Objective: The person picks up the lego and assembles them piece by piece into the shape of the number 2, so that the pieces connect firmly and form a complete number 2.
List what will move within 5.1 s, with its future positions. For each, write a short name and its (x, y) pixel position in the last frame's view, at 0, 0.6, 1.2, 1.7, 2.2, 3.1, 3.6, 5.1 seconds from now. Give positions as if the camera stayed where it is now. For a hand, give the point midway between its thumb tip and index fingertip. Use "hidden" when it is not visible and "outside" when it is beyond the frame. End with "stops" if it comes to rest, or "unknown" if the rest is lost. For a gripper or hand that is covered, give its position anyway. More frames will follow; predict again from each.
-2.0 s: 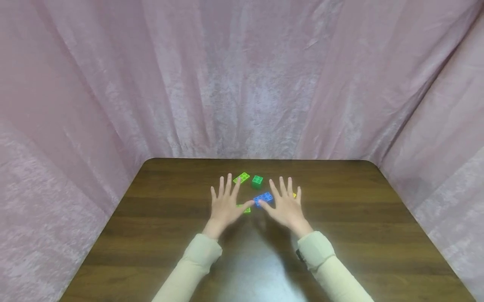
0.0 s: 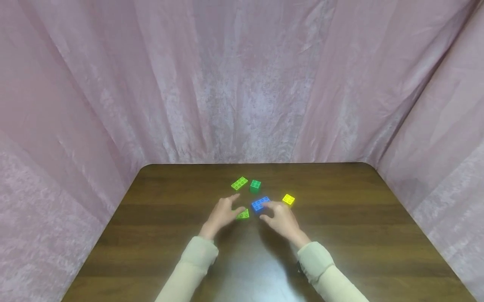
dark green square lego brick: (256, 186) (256, 186) (256, 186) (256, 186) (256, 186) (256, 187) (248, 187) (233, 197)
left hand: (240, 200) (242, 193) (245, 189) (249, 186) (251, 187) (255, 189) (248, 188) (232, 196)
right hand: (259, 209) (250, 214) (245, 216) (244, 213) (244, 214) (243, 215) (243, 215) (247, 219)

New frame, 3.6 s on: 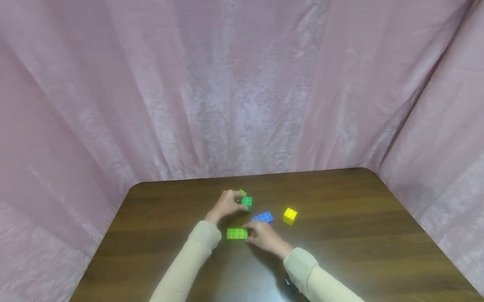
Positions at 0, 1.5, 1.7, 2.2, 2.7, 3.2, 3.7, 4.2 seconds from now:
lime green flat lego plate: (237, 234) (242, 240) (246, 241) (257, 246) (264, 250) (266, 253) stops
dark green square lego brick: (247, 203) (231, 215) (229, 217) (231, 227) (234, 234) (237, 240) (242, 241) (252, 245)
left hand: (246, 202) (229, 214) (228, 216) (229, 226) (233, 234) (235, 240) (241, 242) (251, 246)
right hand: (242, 233) (247, 238) (250, 239) (262, 242) (269, 246) (271, 249) stops

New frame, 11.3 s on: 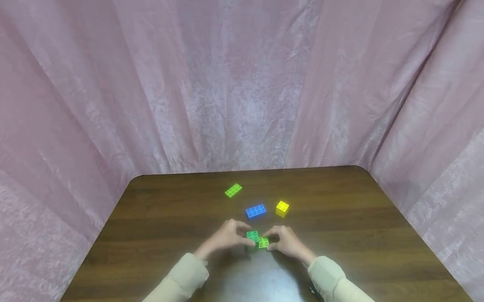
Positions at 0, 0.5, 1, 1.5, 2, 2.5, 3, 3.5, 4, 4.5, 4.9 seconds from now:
blue rectangular lego brick: (256, 211) (256, 211) (256, 211) (256, 211) (256, 211) (254, 212) (252, 212) (252, 213) (255, 217) (259, 224) (261, 228)
left hand: (252, 235) (247, 207) (249, 206) (251, 211) (251, 214) (248, 213) (246, 211) (246, 212) (249, 216) (253, 223) (255, 227)

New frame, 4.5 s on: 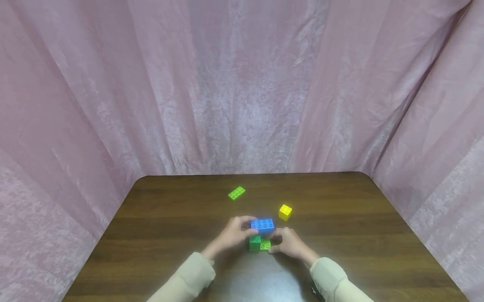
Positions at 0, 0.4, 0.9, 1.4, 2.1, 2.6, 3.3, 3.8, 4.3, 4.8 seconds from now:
left hand: (256, 225) (258, 228) (256, 231) (254, 231) (254, 233) stops

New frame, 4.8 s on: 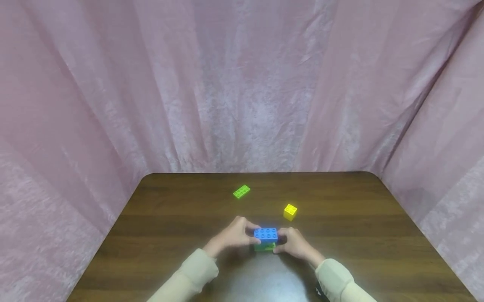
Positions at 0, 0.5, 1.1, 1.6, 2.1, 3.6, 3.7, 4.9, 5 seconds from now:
right hand: (270, 246) (270, 246) (270, 245) (274, 243) (290, 217) (288, 213) stops

